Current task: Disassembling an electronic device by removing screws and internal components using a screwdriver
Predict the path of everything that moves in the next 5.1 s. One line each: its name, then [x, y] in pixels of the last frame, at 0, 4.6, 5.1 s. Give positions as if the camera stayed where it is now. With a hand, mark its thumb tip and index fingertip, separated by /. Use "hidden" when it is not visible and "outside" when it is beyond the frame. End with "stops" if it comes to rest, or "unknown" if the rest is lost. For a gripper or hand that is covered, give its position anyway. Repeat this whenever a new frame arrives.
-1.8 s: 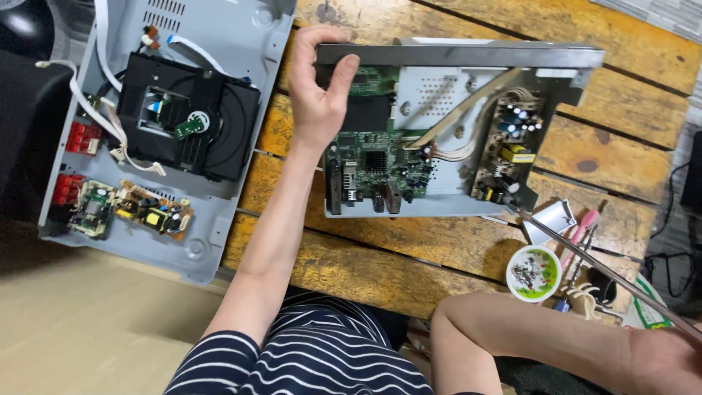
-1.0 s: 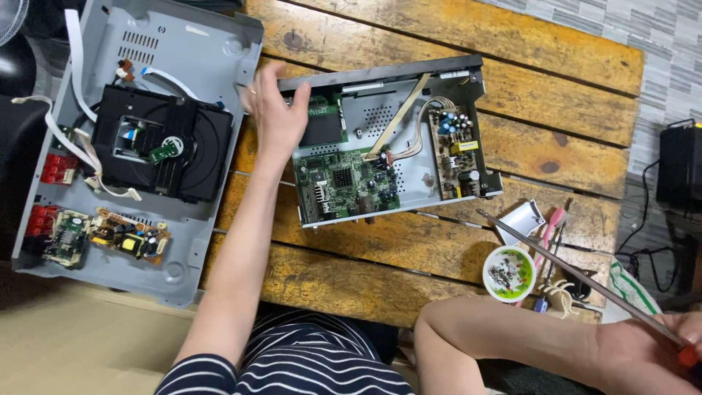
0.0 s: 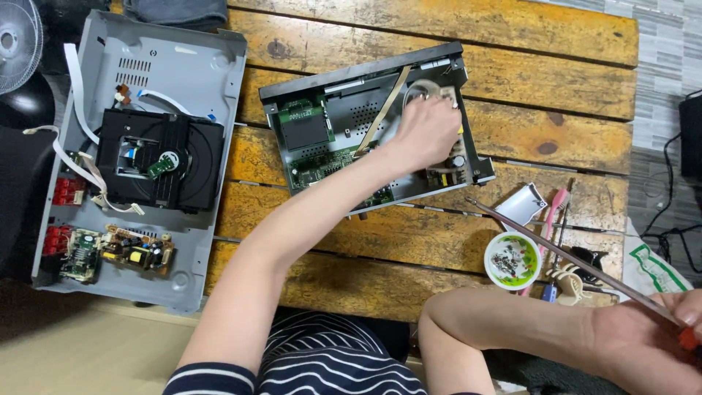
open grey metal device chassis with green circuit board: [373, 129] [373, 129] [386, 140]
power supply board with yellow transformer: [445, 140] [334, 42] [334, 42]
left hand: [428, 126]/[435, 133] [294, 104]/[282, 86] [304, 121]/[270, 100]
right hand: outside/[699, 345] [701, 313]/[695, 319] unknown

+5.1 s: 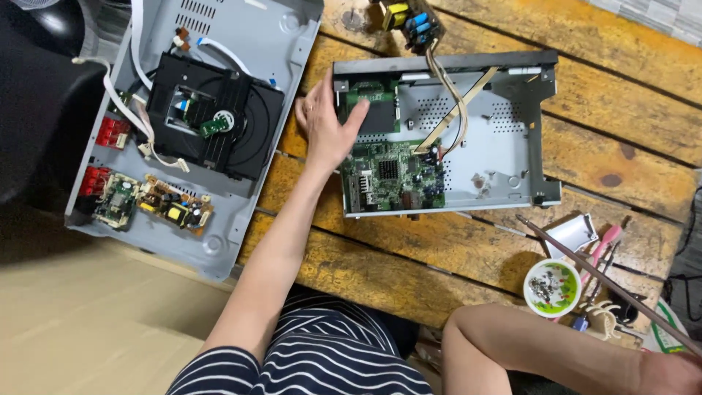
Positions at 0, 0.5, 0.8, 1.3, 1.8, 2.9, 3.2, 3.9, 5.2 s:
open grey metal device chassis with green circuit board: [444, 137] [439, 137] [439, 144] [439, 144] [444, 147] [461, 151] [457, 154] [446, 144] [450, 143]
long metal screwdriver shaft: [594, 303] [560, 323] outside outside outside outside outside [459, 389] [472, 350]
left hand: [364, 101]/[330, 70] [350, 93]/[326, 61] [341, 182]/[318, 131] [366, 234]/[345, 184] [365, 233]/[344, 188] [377, 232]/[353, 174] [373, 235]/[354, 178] [372, 240]/[356, 195] [341, 93]/[337, 72]

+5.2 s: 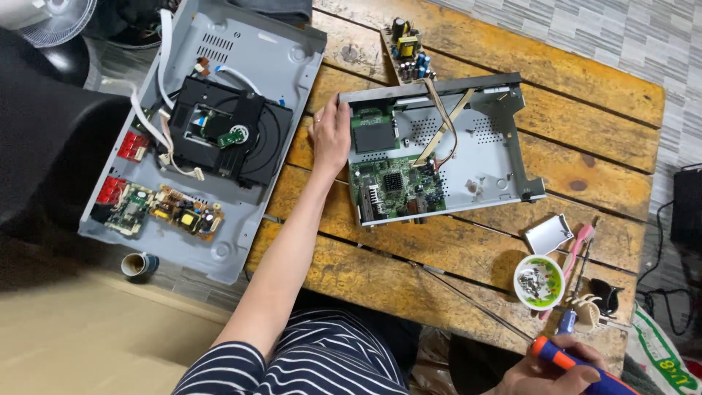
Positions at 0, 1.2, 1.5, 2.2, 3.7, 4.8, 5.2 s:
orange and blue screwdriver handle: [581, 371] [697, 214] outside [473, 277] [463, 266] [463, 266] [468, 257]
long metal screwdriver shaft: [474, 301] [594, 140] [699, 172] [537, 211] [526, 209] stops
screwdriver with rounded blue handle: [571, 305] [571, 305] [571, 305] [571, 305] [497, 308] [421, 315] [425, 262]
left hand: [344, 106]/[339, 93] [355, 110]/[341, 90] [354, 110]/[341, 91] [355, 107]/[342, 89] [428, 226]/[430, 193] [426, 308]/[433, 324] [411, 280]/[415, 262]
right hand: [598, 366]/[580, 348] outside outside [485, 265]/[487, 248] [481, 316]/[473, 305] [527, 245]/[511, 266] [450, 257]/[494, 257]

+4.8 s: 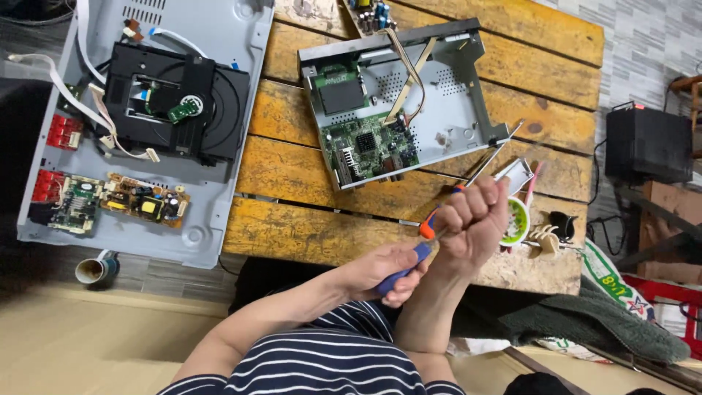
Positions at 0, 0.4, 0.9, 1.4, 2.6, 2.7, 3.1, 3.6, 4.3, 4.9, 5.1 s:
orange and blue screwdriver handle: [437, 219] [444, 205] [463, 233] [406, 225] [402, 247] [403, 248] [398, 241] [374, 226] [374, 233] [378, 238] [380, 239]
long metal screwdriver shaft: [494, 156] [497, 146] [545, 131] [437, 116] [555, 183] [547, 184] [519, 180] [489, 270] [480, 265] [481, 269] [479, 262]
screwdriver with rounded blue handle: [415, 261] [411, 211] [438, 194] stops
left hand: [418, 255]/[426, 269] [398, 232]/[400, 214] [419, 216]/[428, 191] [430, 234]/[426, 223] [421, 262]/[419, 245] [422, 262]/[419, 246] [418, 254]/[416, 238] [374, 227]/[382, 212] [378, 232]/[386, 219] [383, 236]/[391, 223] [385, 242]/[396, 228]
right hand: [507, 180]/[494, 202] [432, 204]/[472, 199] [461, 248]/[497, 215] [442, 274]/[430, 234] [570, 181]/[565, 190] [562, 181]/[558, 191] [533, 180]/[526, 193] [490, 280]/[484, 260] [482, 271]/[475, 256] [481, 276]/[472, 258] [492, 265]/[479, 261]

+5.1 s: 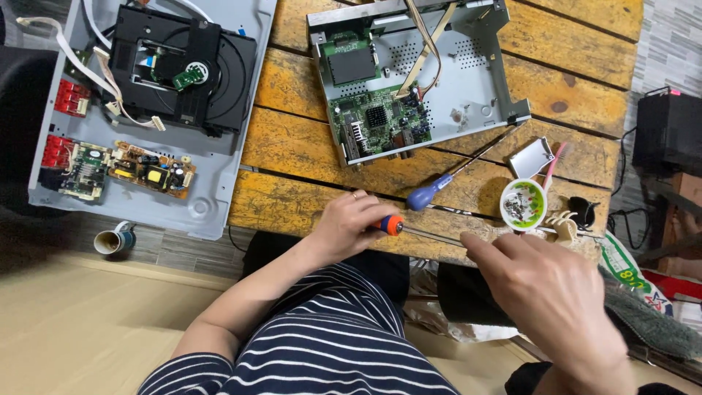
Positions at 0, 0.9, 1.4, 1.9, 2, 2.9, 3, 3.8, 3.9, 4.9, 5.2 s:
orange and blue screwdriver handle: [384, 225] [373, 273] [371, 291] [380, 254] [378, 248] [404, 238] [401, 226] [401, 236] [406, 229] [552, 283] [651, 216]
long metal screwdriver shaft: [483, 250] [479, 179] [451, 198] [482, 194] [489, 196] [518, 179] [516, 176] [504, 167] [507, 164] [518, 136] [529, 152]
left hand: [386, 226]/[397, 212] [401, 242]/[404, 259] [383, 296]/[397, 292] [392, 266]/[385, 253] [389, 259]/[380, 249] [417, 250]/[414, 241] [413, 239]/[403, 221] [415, 243]/[408, 239] [416, 242]/[404, 224] [453, 306]/[481, 292] [297, 43]/[270, 10]
right hand: [494, 253]/[480, 247] outside [498, 149]/[483, 159] [554, 164]/[527, 163] [564, 174]/[537, 167] [522, 184]/[492, 206] [517, 181]/[486, 201] [505, 170]/[481, 198] [507, 166]/[484, 193] [553, 201]/[538, 218] [656, 184]/[619, 185]

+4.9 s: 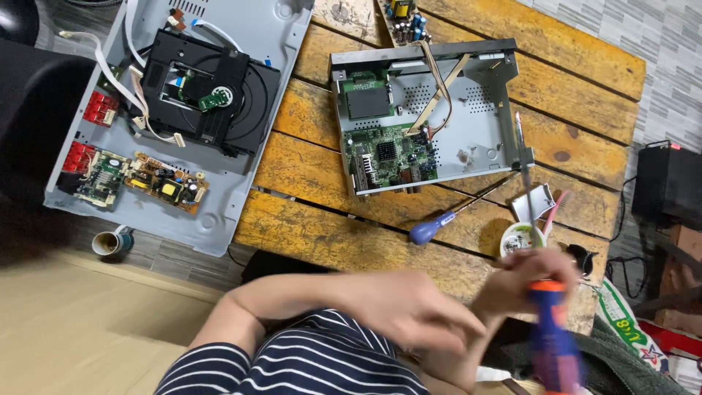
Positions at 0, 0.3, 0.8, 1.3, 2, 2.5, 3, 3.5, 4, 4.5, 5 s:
open grey metal device chassis with green circuit board: [428, 117] [428, 117] [428, 113] [431, 107] [426, 111] [425, 111] [426, 108] [427, 111] [431, 110] [434, 112] [442, 100]
orange and blue screwdriver handle: [554, 335] [653, 278] [647, 162] [620, 133] [564, 135] [573, 221] [576, 209] [592, 157] [607, 176] [606, 189] [628, 182]
long metal screwdriver shaft: [526, 187] [536, 202] [517, 140] [498, 120] [463, 123] [470, 164] [475, 159] [487, 142] [500, 144] [492, 144] [504, 137]
left hand: [456, 350]/[484, 337] [325, 81]/[302, 50] [344, 77]/[327, 44] [346, 76]/[328, 45] [349, 80]/[326, 48] [351, 77]/[327, 46] [352, 76]/[328, 45] [354, 77]/[331, 46] [351, 76]/[328, 42] [356, 75]/[330, 39] [368, 70]/[333, 32]
right hand: [557, 253]/[542, 267] [658, 249]/[622, 244] [583, 130]/[565, 148] [546, 107]/[540, 131] [493, 109]/[495, 130] [498, 172]/[493, 183] [492, 164]/[525, 166] [561, 139]/[591, 141] [619, 172]/[606, 168] [540, 156]/[564, 156] [550, 132]/[544, 149]

